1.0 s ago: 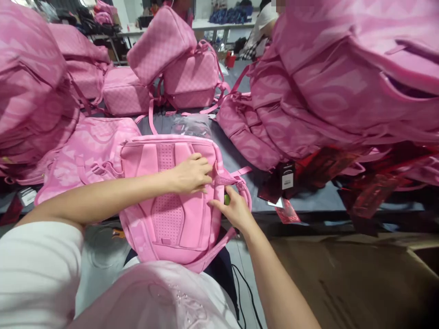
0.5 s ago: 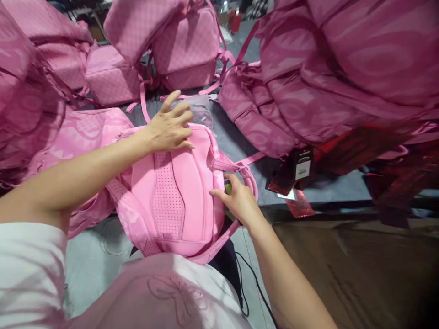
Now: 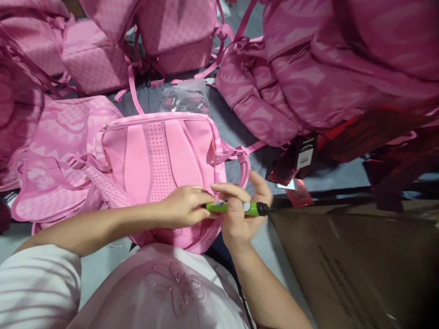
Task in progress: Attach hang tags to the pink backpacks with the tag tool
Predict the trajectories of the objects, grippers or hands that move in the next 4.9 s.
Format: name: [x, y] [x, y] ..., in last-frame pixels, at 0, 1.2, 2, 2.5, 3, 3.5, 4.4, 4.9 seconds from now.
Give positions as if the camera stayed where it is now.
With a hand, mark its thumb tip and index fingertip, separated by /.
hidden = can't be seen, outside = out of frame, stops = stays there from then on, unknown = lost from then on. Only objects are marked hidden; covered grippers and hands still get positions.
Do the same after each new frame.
pink patterned backpack: [165, 178] [161, 170] [165, 172] [151, 192] [171, 228] [180, 211] [179, 203] [177, 201]
green pen-shaped tag tool: [235, 208] [233, 195] [232, 186] [269, 266] [200, 212] [199, 202] [200, 179] [194, 178]
left hand: [212, 213]/[209, 215] [198, 182]/[196, 187] [200, 177]/[198, 182] [211, 224]/[180, 207] [154, 176]/[161, 159] [179, 177]/[196, 139] [179, 157]/[191, 140] [180, 158]/[192, 136]
right hand: [229, 194]/[242, 171] [212, 188]/[214, 187] [209, 181]/[210, 184] [226, 224]/[229, 205] [179, 198]/[166, 191] [184, 200]/[180, 182] [190, 180]/[187, 177] [188, 181]/[181, 176]

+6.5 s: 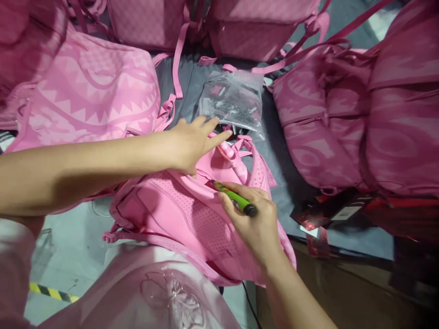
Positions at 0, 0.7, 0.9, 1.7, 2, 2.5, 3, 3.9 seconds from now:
pink patterned backpack: [199, 215] [209, 225] [210, 223] [209, 221] [206, 222] [201, 218] [200, 215] [203, 209]
green pen-shaped tag tool: [235, 198] [215, 189] [214, 187] [207, 185] [208, 188] [207, 184] [204, 182] hidden
left hand: [196, 172]/[234, 134] [187, 161]/[226, 135] [184, 160]/[228, 133] [180, 157]/[225, 136] [185, 156]/[226, 137] [186, 158]/[226, 137] [187, 158]/[225, 137] [169, 163]/[218, 139]
right hand: [217, 192]/[217, 184] [204, 187]/[201, 177] [204, 184]/[202, 173] [200, 181]/[195, 170] [198, 181]/[195, 170] [197, 181]/[194, 170] [193, 178]/[189, 167] [227, 135]/[237, 126]

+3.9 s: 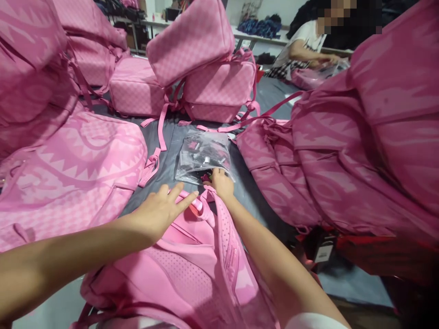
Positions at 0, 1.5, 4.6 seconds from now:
pink patterned backpack: [185, 270] outside hidden
green pen-shaped tag tool: hidden [232, 246] [219, 256]
left hand: [152, 218]/[195, 193] [167, 241]/[163, 212] [117, 227]/[104, 197]
right hand: [206, 182]/[213, 174] [207, 239]/[204, 236] [213, 257]/[204, 244]

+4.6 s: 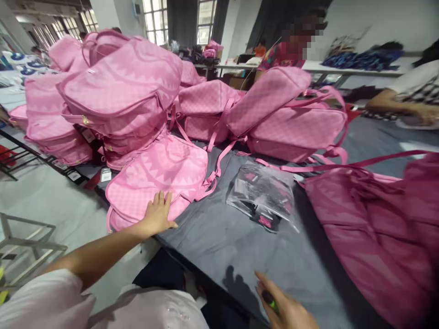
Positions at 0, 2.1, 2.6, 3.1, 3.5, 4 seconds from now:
green pen-shaped tag tool: [268, 298] hidden [247, 299] [271, 290] [262, 282] [262, 275]
pink patterned backpack: [159, 180] [191, 266] [202, 255] [199, 239] [200, 230] [199, 223]
left hand: [176, 222]/[172, 195] [243, 256]/[244, 239] [229, 216]/[218, 201] [224, 242]/[224, 232] [224, 245]/[223, 241] [224, 240]/[221, 242]

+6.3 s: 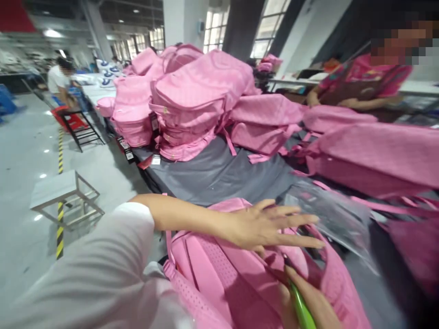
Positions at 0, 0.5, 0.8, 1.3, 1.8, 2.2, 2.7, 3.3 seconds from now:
green pen-shaped tag tool: [300, 303] [298, 293] [296, 287] [294, 277] [287, 280] [292, 278] [286, 271] [285, 277]
pink patterned backpack: [250, 274] [248, 265] [243, 255] [255, 285] [253, 274] [255, 273] [251, 268] [256, 273]
left hand: [271, 246]/[303, 239] [259, 246]/[300, 233] [261, 229]/[295, 233] [260, 242]/[286, 224] [260, 242]/[289, 225] [269, 250]/[315, 243] [271, 249]/[307, 237] [269, 243]/[307, 239]

